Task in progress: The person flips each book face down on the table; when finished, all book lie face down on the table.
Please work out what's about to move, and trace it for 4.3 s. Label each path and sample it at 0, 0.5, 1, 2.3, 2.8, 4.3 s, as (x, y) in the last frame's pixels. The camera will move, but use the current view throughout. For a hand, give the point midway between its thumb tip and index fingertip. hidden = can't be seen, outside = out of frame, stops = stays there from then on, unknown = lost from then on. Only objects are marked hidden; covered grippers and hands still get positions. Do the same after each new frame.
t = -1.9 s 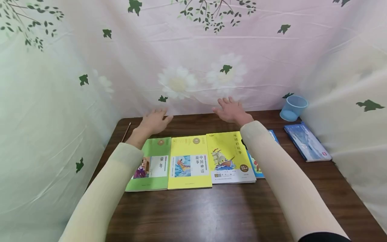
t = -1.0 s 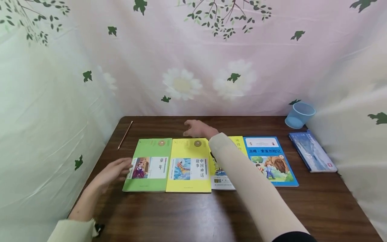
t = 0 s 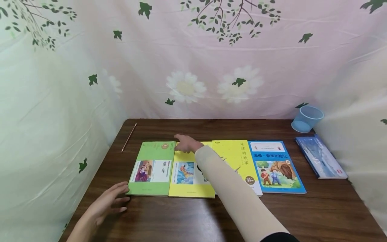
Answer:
left hand: (127, 184) (124, 186) (121, 187) (128, 186) (128, 181) (130, 173)
right hand: (176, 144) (173, 146) (172, 146) (171, 146) (171, 145) (142, 129)

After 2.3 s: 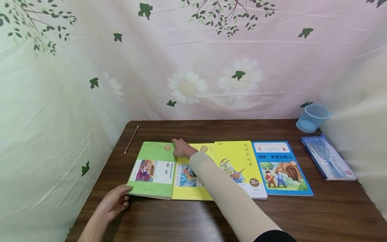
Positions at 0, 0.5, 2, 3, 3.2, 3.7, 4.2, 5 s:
green book: (153, 169) (152, 167) (150, 169) (160, 167) (159, 163) (152, 159) (148, 160) (145, 162)
left hand: (133, 188) (133, 183) (135, 175) (157, 174) (160, 173) (138, 174) (133, 182) (121, 178)
right hand: (175, 147) (174, 146) (145, 130) (160, 123) (162, 124) (163, 123) (160, 125) (165, 133)

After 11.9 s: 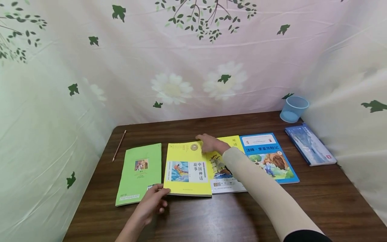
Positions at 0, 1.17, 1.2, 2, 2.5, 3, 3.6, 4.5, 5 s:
left hand: (169, 189) (172, 186) (172, 186) (177, 184) (180, 177) (176, 170) (178, 182) (172, 190) (166, 185)
right hand: (201, 146) (169, 139) (169, 139) (168, 134) (168, 129) (174, 123) (186, 120) (194, 121) (199, 126)

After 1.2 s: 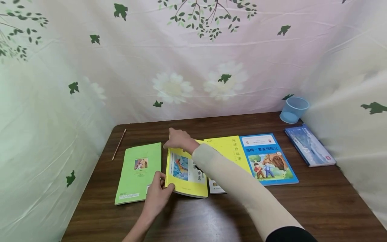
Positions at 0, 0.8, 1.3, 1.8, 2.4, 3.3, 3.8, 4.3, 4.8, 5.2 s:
yellow book with small blue picture: (185, 169) (188, 169) (186, 169) (190, 167) (187, 161) (187, 164) (186, 165) (189, 174) (189, 179) (188, 179)
left hand: (172, 185) (176, 183) (179, 176) (175, 169) (177, 182) (171, 189) (165, 184) (168, 188) (169, 193) (169, 193)
right hand: (169, 138) (168, 133) (168, 128) (173, 123) (186, 120) (194, 121) (199, 126) (202, 138) (201, 145) (200, 146)

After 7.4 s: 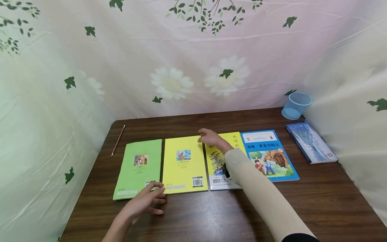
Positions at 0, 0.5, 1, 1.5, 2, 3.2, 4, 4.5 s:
left hand: (165, 189) (166, 189) (163, 189) (166, 189) (202, 184) (214, 184) (215, 180) (220, 180)

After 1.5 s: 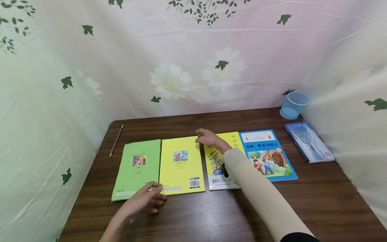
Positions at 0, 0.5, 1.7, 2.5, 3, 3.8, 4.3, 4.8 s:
yellow and white book with sailing ship: (226, 161) (226, 161) (226, 161) (227, 159) (227, 160) (228, 162) (233, 163) (236, 154)
left hand: (164, 189) (201, 184) (212, 184) (214, 180) (219, 179) (223, 178) (225, 169) (226, 177)
right hand: (198, 136) (224, 131) (237, 135) (237, 135) (227, 131) (203, 133) (207, 127) (231, 116)

